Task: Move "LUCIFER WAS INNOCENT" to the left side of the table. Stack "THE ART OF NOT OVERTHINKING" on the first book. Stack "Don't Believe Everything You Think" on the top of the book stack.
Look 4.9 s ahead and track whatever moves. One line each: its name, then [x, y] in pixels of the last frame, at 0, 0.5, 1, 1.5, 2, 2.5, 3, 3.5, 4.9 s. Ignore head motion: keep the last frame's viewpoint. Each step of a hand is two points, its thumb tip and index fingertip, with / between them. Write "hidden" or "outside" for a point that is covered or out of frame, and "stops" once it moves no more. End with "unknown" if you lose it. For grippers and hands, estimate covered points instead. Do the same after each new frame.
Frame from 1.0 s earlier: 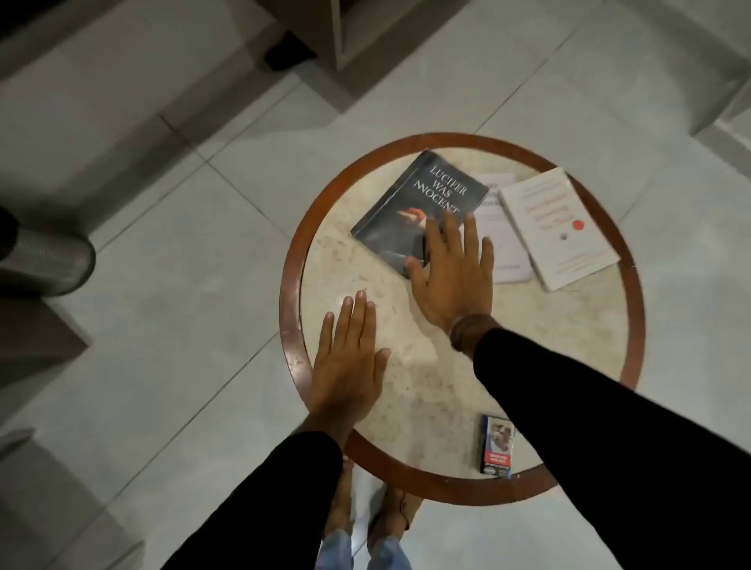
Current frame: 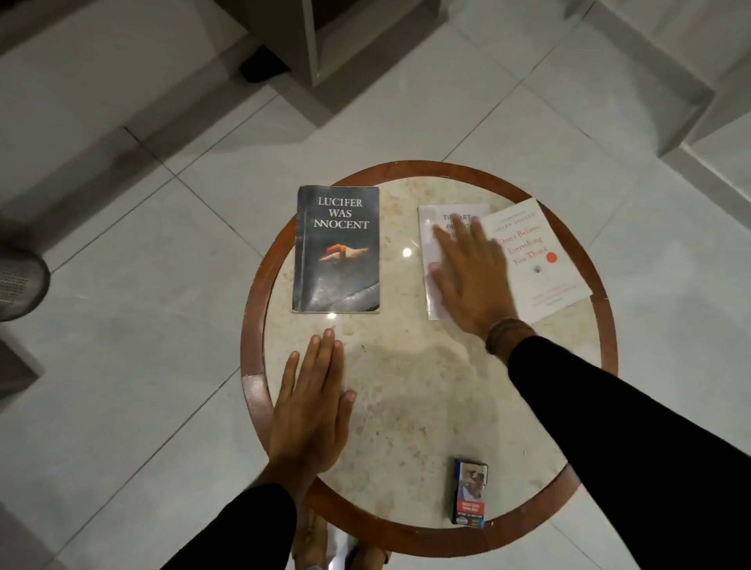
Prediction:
pale lilac book "The Art of Not Overthinking": [458, 261] [459, 261] [459, 261] [448, 256] [338, 244] [336, 244] [336, 244] [336, 244] hidden
white book "Don't Believe Everything You Think": [533, 260] [557, 277] [552, 275] [552, 275] [552, 275] [555, 276] [545, 278] [417, 239] [339, 241]
left hand: [350, 388]/[334, 344] [350, 388]/[332, 342] [348, 386]/[333, 342] [348, 387]/[334, 343] [348, 387]/[333, 343] [346, 388]/[331, 343] [347, 388]/[330, 343] [348, 388]/[333, 342] [318, 245]/[300, 232]
right hand: [434, 261]/[442, 228] [536, 294]/[558, 270] [440, 282]/[506, 261] [479, 264]/[472, 264] [366, 257]/[374, 253] [526, 276]/[562, 271] [529, 312]/[553, 278] [432, 266]/[440, 251] [349, 248]/[375, 241]

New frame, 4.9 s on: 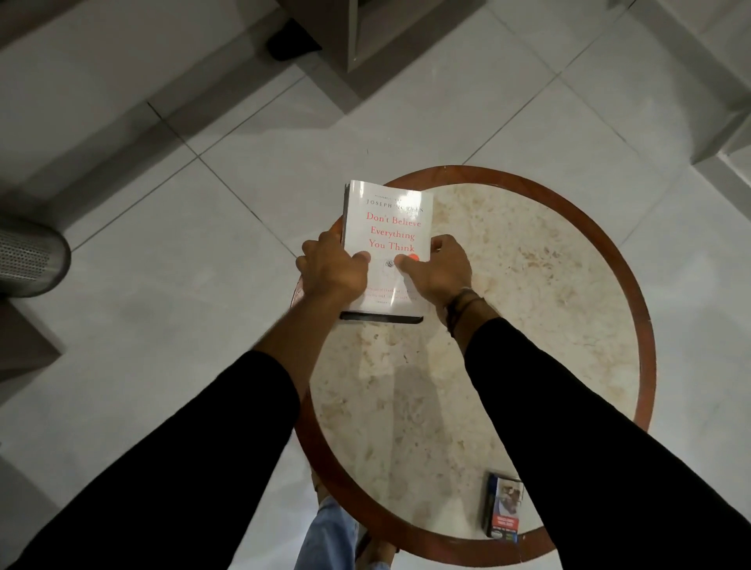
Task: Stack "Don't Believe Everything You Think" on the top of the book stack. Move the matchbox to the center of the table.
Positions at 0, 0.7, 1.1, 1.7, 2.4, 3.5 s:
dark book "Lucifer Was Innocent": hidden [398, 236] [410, 213] hidden hidden hidden
pale lilac book "The Art of Not Overthinking": hidden [398, 249] [412, 228] hidden hidden hidden
white book "Don't Believe Everything You Think": [388, 249] [393, 273] [405, 268] [583, 362] [593, 361] [593, 361]
small blue and red matchbox: [505, 508] [505, 508] [505, 508] [505, 508] [505, 508] [431, 374]
left hand: [366, 252]/[346, 236] [358, 270]/[336, 240] [375, 277]/[351, 235] [552, 362]/[545, 333] [527, 378]/[508, 342] [358, 377]/[348, 335]
right hand: [397, 257]/[423, 249] [423, 276]/[423, 248] [438, 278]/[446, 247] [604, 373]/[606, 364] [632, 419]/[654, 430] [407, 392]/[436, 368]

